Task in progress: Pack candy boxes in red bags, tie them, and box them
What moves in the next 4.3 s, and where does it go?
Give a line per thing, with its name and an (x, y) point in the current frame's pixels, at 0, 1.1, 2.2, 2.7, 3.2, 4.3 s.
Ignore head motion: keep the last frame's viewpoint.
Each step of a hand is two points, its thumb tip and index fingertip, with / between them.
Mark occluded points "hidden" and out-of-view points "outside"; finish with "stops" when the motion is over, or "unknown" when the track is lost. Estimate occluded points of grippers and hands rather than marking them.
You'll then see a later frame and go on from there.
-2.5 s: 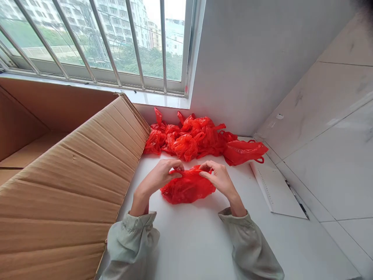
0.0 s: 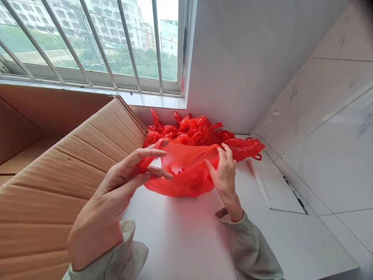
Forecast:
red plastic bag with candy: (184, 173) (190, 182) (186, 181) (182, 186) (182, 184) (183, 194)
left hand: (155, 171)/(159, 155) (176, 183)/(182, 187) (170, 192)/(166, 194) (177, 195)/(176, 203) (169, 181)/(174, 184) (191, 181)/(187, 177)
right hand: (209, 158)/(214, 147) (205, 183)/(200, 178) (210, 185)/(211, 163) (198, 180)/(192, 173) (200, 173)/(193, 171) (195, 177)/(187, 173)

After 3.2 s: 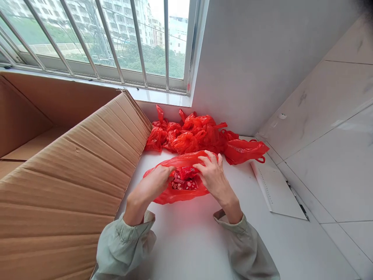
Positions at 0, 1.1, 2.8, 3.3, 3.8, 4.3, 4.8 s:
red and black cartoon candy box: (187, 173) (191, 175) (191, 179) (195, 177) (195, 175) (200, 169) (197, 171)
left hand: (170, 177)/(175, 181) (193, 179)/(189, 175) (191, 169)/(184, 181) unknown
right hand: (202, 171)/(194, 169) (197, 175)/(189, 170) (204, 174)/(206, 177) (200, 175)/(202, 174) (196, 181)/(197, 174) (207, 168)/(205, 171) (206, 172)/(203, 172)

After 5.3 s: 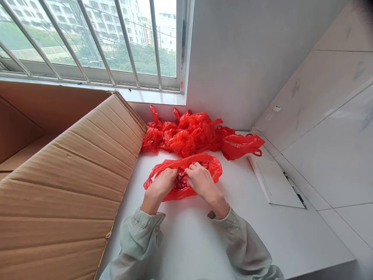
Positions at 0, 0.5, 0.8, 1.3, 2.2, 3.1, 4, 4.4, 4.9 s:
red candy box with white flowers: (190, 181) (190, 178) (196, 170) (197, 170) (195, 168) (192, 168) (197, 179) stops
dark red candy box with white label: hidden hidden hidden hidden hidden hidden (181, 176) (183, 172) (194, 163)
left hand: (167, 181)/(175, 183) (170, 182)/(173, 183) (181, 180)/(181, 181) (193, 176)/(192, 172) (193, 169)/(192, 169) (194, 164)/(192, 165) (178, 174)/(177, 176) (180, 175)/(180, 175) (193, 169)/(192, 169)
right hand: (189, 176)/(187, 176) (190, 183)/(191, 176) (199, 176)/(199, 173) (201, 173)/(200, 171) (191, 172)/(195, 170) (193, 165)/(200, 167) (199, 176)/(199, 180) (195, 172)/(191, 168) (199, 166)/(199, 166)

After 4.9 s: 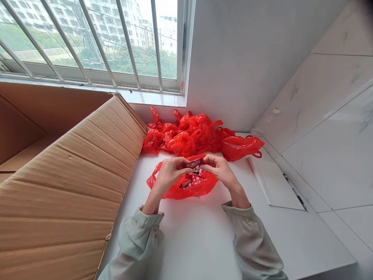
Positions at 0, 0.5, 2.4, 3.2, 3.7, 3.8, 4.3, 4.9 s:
dark red candy box with white label: (195, 164) (194, 166) (187, 178) (185, 177) stops
dark red candy box with gold print: (186, 184) (186, 184) hidden (188, 175) (192, 172) (192, 171) (194, 169) (191, 167)
left hand: (194, 170)/(192, 170) (186, 167)/(193, 156) (182, 183)/(184, 188) (185, 179)/(185, 175) (190, 170)/(186, 169) (190, 168)/(186, 167) (191, 165)/(187, 170) (190, 159)/(184, 166)
right hand: (199, 167)/(199, 167) (201, 168)/(199, 158) (196, 171)/(193, 170) (197, 177)/(196, 173) (196, 170)/(198, 172) (197, 169)/(199, 171) (199, 166)/(202, 169) (198, 164)/(201, 169)

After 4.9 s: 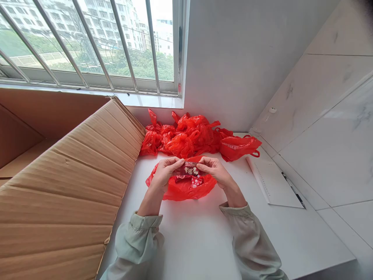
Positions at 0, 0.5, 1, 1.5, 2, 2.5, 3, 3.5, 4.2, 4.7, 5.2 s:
red and black cartoon candy box: (195, 171) (195, 171) (195, 171) (195, 171) (195, 171) (195, 171) (195, 171) (197, 168) (198, 173) (193, 183) (208, 184)
dark red candy box with gold print: (189, 169) (190, 170) (191, 169) (192, 167) (190, 172) (184, 179) (185, 186) (184, 183) (184, 189) hidden hidden
left hand: (188, 161)/(183, 167) (191, 169)/(185, 169) (191, 165)/(186, 168) (189, 159)/(186, 165) (190, 167)/(185, 170) (175, 160)/(177, 162) (161, 178)/(160, 173) (167, 170)/(164, 167) (175, 179)/(184, 164) (163, 181)/(162, 141) (154, 177)/(148, 148)
right hand: (196, 166)/(200, 170) (194, 167)/(194, 167) (195, 166)/(196, 168) (196, 161)/(200, 167) (193, 171)/(193, 170) (190, 181)/(188, 180) (210, 178)/(207, 171) (225, 164)/(219, 165) (213, 166)/(207, 167) (243, 157)/(244, 158) (254, 157)/(256, 158)

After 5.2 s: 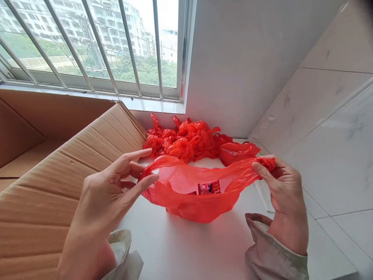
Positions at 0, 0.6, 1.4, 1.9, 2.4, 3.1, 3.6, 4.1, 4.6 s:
red plastic bag with candy: (197, 193) (203, 193) (192, 189) (193, 195) (203, 210) (191, 208) (198, 206) (192, 204) (187, 211)
left hand: (157, 179)/(151, 151) (195, 189)/(190, 155) (183, 157)/(185, 158) (186, 163)/(180, 160) unknown
right hand: (254, 163)/(256, 164) (240, 196)/(241, 154) (223, 191)/(220, 158) (224, 161)/(227, 165) (208, 198)/(205, 190) (213, 191)/(208, 193) (204, 175)/(191, 181) (202, 177)/(202, 177) (205, 190)/(207, 191)

